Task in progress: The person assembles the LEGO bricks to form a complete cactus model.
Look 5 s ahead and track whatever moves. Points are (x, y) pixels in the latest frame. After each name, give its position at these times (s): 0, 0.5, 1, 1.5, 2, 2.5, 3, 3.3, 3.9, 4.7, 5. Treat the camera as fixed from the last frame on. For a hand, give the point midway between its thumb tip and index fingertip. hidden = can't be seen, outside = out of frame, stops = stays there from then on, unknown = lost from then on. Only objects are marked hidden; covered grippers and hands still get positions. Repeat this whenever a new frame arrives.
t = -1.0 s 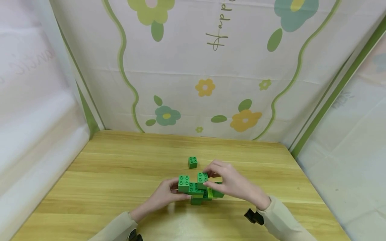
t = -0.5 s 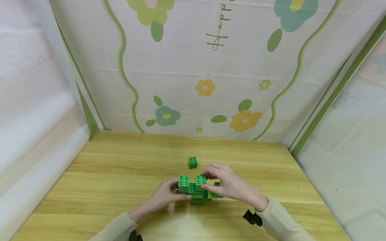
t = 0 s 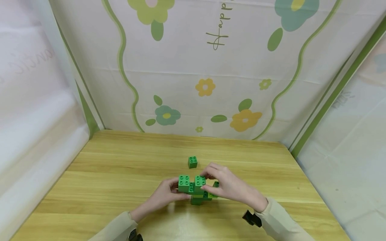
right hand: (200, 186) (200, 187) (200, 187) (200, 188) (203, 177) (204, 163) (199, 160) (196, 159) (194, 162) (194, 163) (196, 161)

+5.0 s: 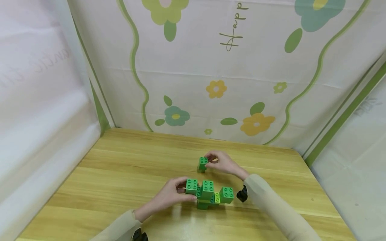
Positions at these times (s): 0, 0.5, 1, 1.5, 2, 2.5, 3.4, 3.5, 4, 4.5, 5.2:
green 2x2 LEGO brick: (203, 163) (207, 164) (211, 168) (211, 173) (211, 180) stops
right hand: (205, 164) (209, 164) (213, 168) (214, 175) (213, 181) (211, 182) (211, 186) stops

